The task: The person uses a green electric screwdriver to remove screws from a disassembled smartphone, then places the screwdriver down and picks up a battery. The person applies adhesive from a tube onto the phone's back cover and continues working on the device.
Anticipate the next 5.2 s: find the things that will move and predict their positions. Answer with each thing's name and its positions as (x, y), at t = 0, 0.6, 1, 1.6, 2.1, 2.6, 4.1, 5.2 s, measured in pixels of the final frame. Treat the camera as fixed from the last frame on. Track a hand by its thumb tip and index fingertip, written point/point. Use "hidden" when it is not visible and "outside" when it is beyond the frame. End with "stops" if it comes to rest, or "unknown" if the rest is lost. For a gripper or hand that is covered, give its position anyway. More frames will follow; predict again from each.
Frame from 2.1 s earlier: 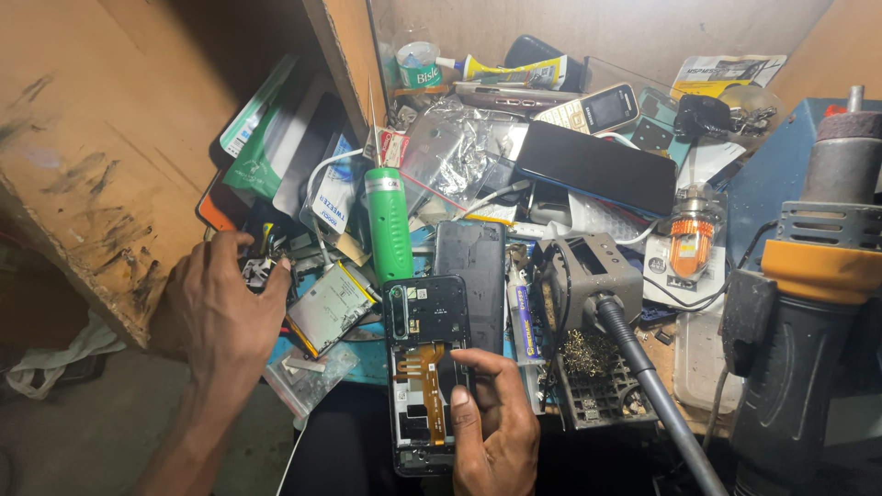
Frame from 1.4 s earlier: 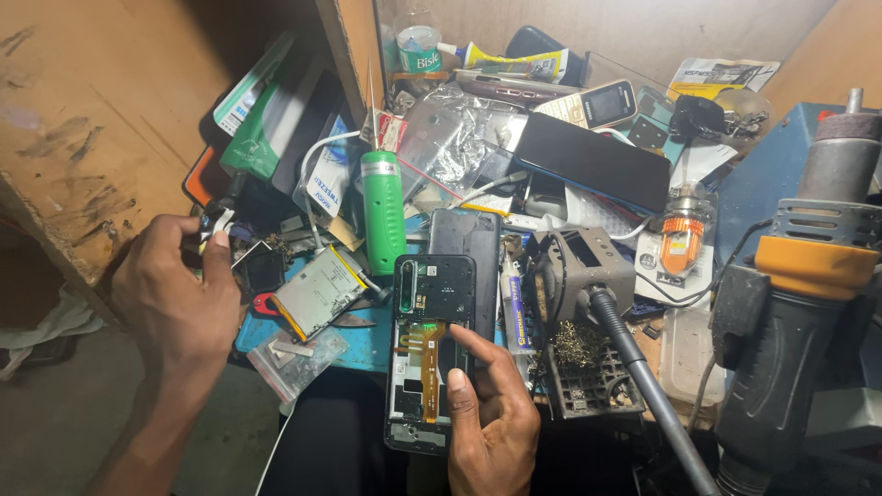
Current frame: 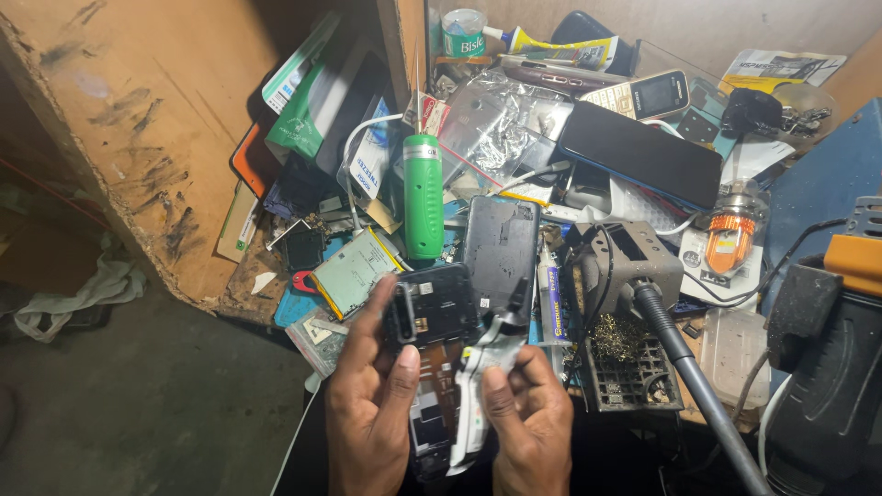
opened black smartphone: (437, 369) (346, 338) (338, 335) (446, 311) (460, 308) (474, 303) (442, 319) (440, 309)
black G-21 adhesive tube: (481, 386) (507, 386) (484, 365) (527, 374) (541, 379) (551, 383) (523, 385) (523, 383)
silver phone battery with yellow edges: (357, 273) (357, 273) (357, 273) (357, 273) (354, 257) (378, 287) (435, 342) (461, 368)
small black pointed tube cap: (520, 295) (601, 339) (508, 302) (571, 322) (589, 330) (603, 337) (566, 332) (554, 333)
left hand: (409, 350)/(388, 289) (301, 320)/(268, 289) (277, 314)/(256, 285) (366, 299)/(334, 229) (377, 285)/(320, 212) (347, 290)/(392, 272) (373, 282)/(478, 279) (385, 310)/(475, 293)
right hand: (489, 370)/(484, 362) (523, 376)/(515, 352) (438, 372)/(461, 361) (469, 373)/(482, 356) (481, 374)/(496, 358) (489, 374)/(504, 357) (473, 382)/(480, 346) (459, 390)/(490, 339)

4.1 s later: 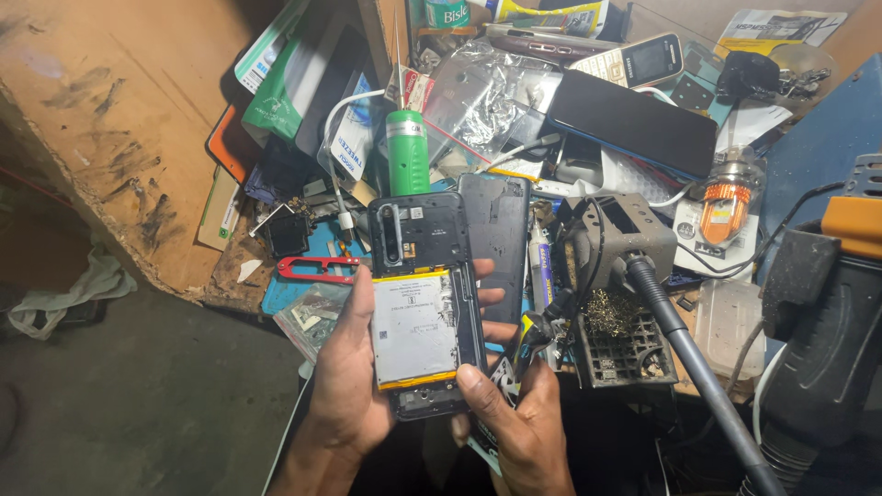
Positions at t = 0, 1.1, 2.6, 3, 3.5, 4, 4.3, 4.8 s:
opened black smartphone: (427, 306) (424, 295) (390, 299) stops
black G-21 adhesive tube: (511, 369) (511, 367) (523, 389) (522, 392) (522, 393) (560, 423) (576, 433) (555, 454)
silver phone battery with yellow edges: (413, 328) (447, 354) (461, 375) (472, 371) (471, 372) (453, 381) (449, 397) (436, 396)
small black pointed tube cap: (555, 314) (543, 316) (572, 301) (572, 298) (577, 302) (644, 431) (679, 448) (630, 485)
left hand: (351, 269)/(461, 263) (366, 298)/(460, 278) (316, 303)/(415, 253) (319, 305)/(419, 258) (320, 300)/(416, 256) (363, 297)/(415, 258) (354, 293)/(407, 256) (339, 287)/(434, 263)
right hand: (462, 368)/(469, 332) (448, 377)/(479, 325) (479, 381)/(480, 307) (484, 382)/(488, 307) (485, 384)/(493, 311) (464, 386)/(505, 366) (464, 414)/(520, 385) (468, 423)/(493, 419)

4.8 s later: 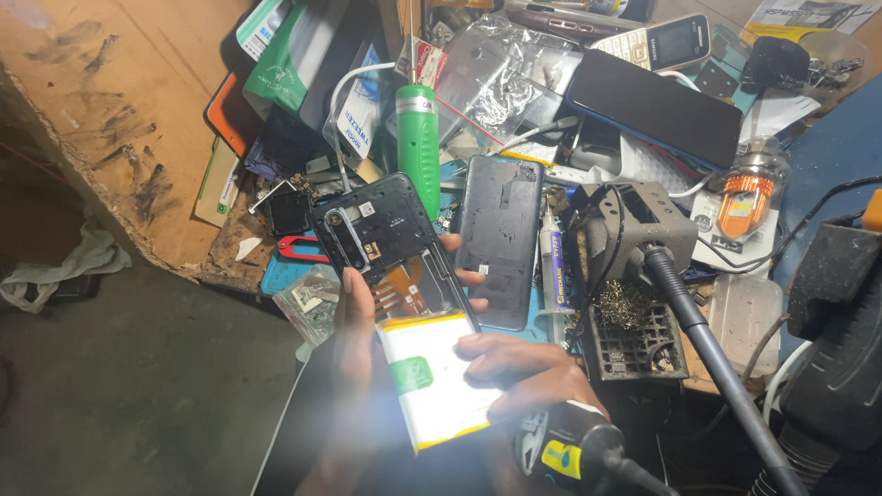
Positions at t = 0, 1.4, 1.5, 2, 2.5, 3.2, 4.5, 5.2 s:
opened black smartphone: (401, 282) (430, 292) (430, 292) (426, 292) (438, 299) (439, 304) (464, 310) (377, 259)
black G-21 adhesive tube: (562, 444) (529, 410) (525, 405) (542, 362) (545, 365) (547, 369) (566, 371) (522, 375)
silver phone battery with yellow edges: (441, 380) (441, 330) (441, 329) (438, 323) (444, 330) (446, 337) (464, 336) (385, 281)
small black pointed tube cap: (639, 478) (556, 440) (546, 428) (578, 329) (595, 309) (596, 317) (626, 328) (566, 307)
left hand: (343, 264)/(442, 244) (437, 294)/(454, 256) (442, 295)/(455, 257) (432, 284)/(445, 251) (433, 288)/(455, 251) (454, 303)/(459, 259) (439, 292)/(459, 278) (332, 256)/(336, 218)
right hand: (472, 409)/(498, 406) (451, 384)/(475, 365) (448, 379)/(466, 353) (489, 343)/(493, 307) (479, 361)/(487, 348) (487, 357)/(486, 345) (511, 346)/(512, 331) (494, 346)/(474, 327)

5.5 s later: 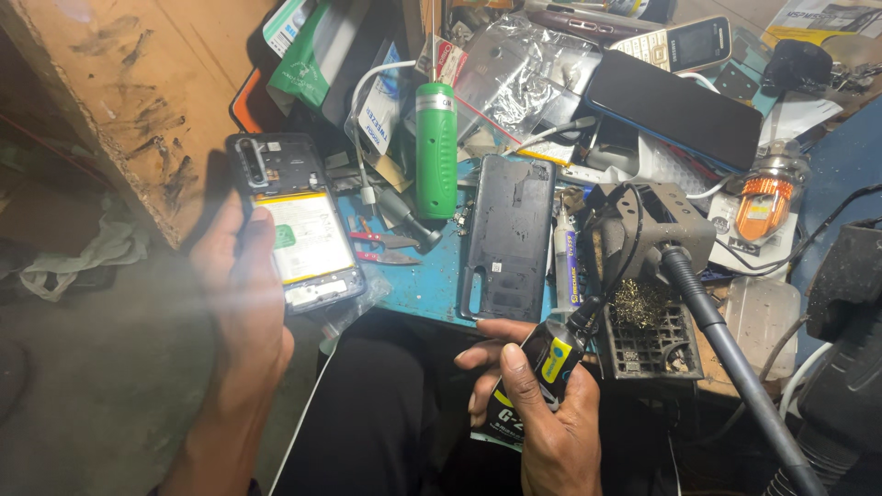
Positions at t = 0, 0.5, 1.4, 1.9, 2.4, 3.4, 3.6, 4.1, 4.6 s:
opened black smartphone: (296, 223) (308, 201) (322, 202) stops
black G-21 adhesive tube: (535, 378) (521, 386) (518, 385) (526, 389) (525, 374) (542, 371) (547, 359) (529, 311) (529, 270)
silver phone battery with yellow edges: (305, 238) (317, 210) (326, 213) stops
small black pointed tube cap: (586, 313) (563, 319) (559, 316) hidden hidden hidden (566, 284) hidden hidden
left hand: (267, 211)/(272, 171) (291, 192)/(251, 149) (389, 209)/(376, 200) (544, 295)/(571, 275) (533, 299)/(523, 280) (541, 283)/(561, 330) (560, 245)/(606, 296) (504, 205)/(542, 241) (514, 189)/(534, 205)
right hand: (510, 343)/(485, 328) (494, 357)/(471, 344) (504, 357)/(479, 334) (528, 357)/(489, 358) (503, 360)/(492, 337) (516, 359)/(517, 327) (572, 349)/(522, 343) (576, 283)/(509, 297) (499, 277)/(521, 235)

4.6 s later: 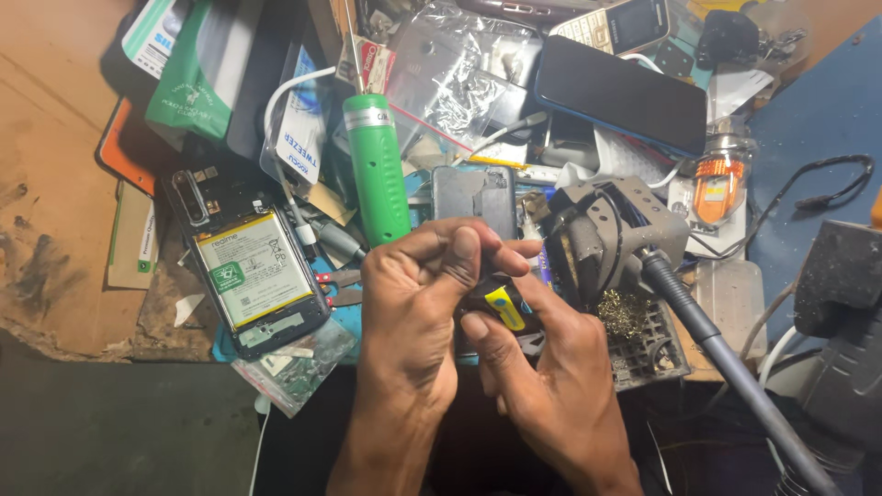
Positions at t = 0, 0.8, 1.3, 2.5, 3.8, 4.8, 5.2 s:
black G-21 adhesive tube: (504, 311) (501, 328) (516, 340) (510, 324) (525, 322) (576, 341) (643, 371)
dark phone back cover: (473, 201) (473, 201) (473, 201) (473, 201) (473, 201) (455, 245) (489, 302)
left hand: (478, 231)/(500, 240) (476, 240)/(502, 270) (495, 241)/(522, 225) (438, 248)/(430, 234) (432, 261)/(409, 234) (404, 235)/(393, 199) (424, 270)/(431, 244)
right hand: (473, 322)/(486, 263) (485, 315)/(464, 299) (501, 309)/(474, 308) (485, 324)/(493, 301) (499, 315)/(496, 307) (517, 322)/(527, 303) (561, 328)/(627, 293)

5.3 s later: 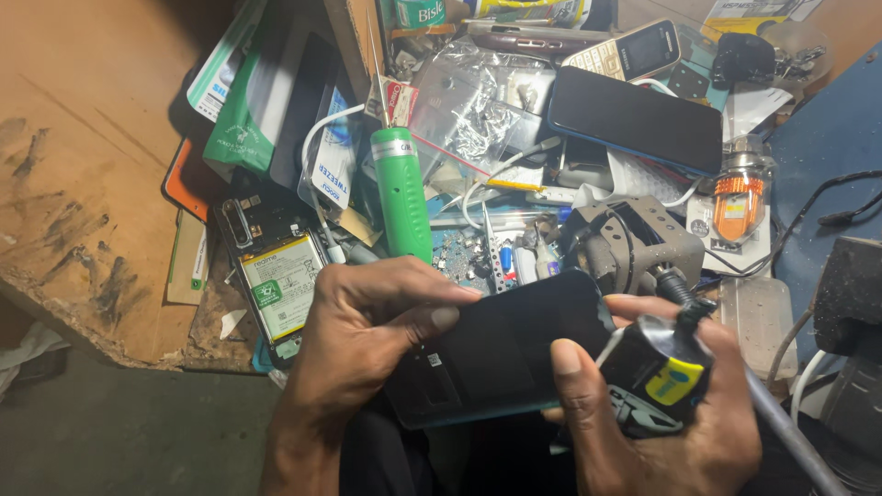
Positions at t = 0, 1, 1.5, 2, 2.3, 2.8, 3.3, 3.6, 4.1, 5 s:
black G-21 adhesive tube: (650, 383) (522, 389) (520, 378) (540, 360) (542, 367) (548, 369) (552, 372) (557, 373) (562, 369) (577, 357)
dark phone back cover: (496, 350) (405, 285) (363, 298) (446, 343) (477, 361) (485, 371) (489, 381) (494, 381) (499, 385) (510, 364)
left hand: (449, 313)/(456, 291) (205, 345)/(386, 152) (238, 244)/(326, 154) (393, 241)/(477, 206) (452, 261)/(534, 237) (491, 275)/(560, 261) (499, 295)/(564, 307) (498, 293)/(576, 300) (497, 293)/(576, 287) (503, 291)/(561, 319)
right hand: (564, 337)/(622, 306) (496, 350)/(520, 314) (507, 335)/(502, 296) (529, 333)/(521, 294) (540, 328)/(522, 302) (552, 323)/(529, 305) (564, 332)/(531, 319) (571, 333)/(531, 321) (572, 332)/(536, 327) (580, 317)/(554, 317)

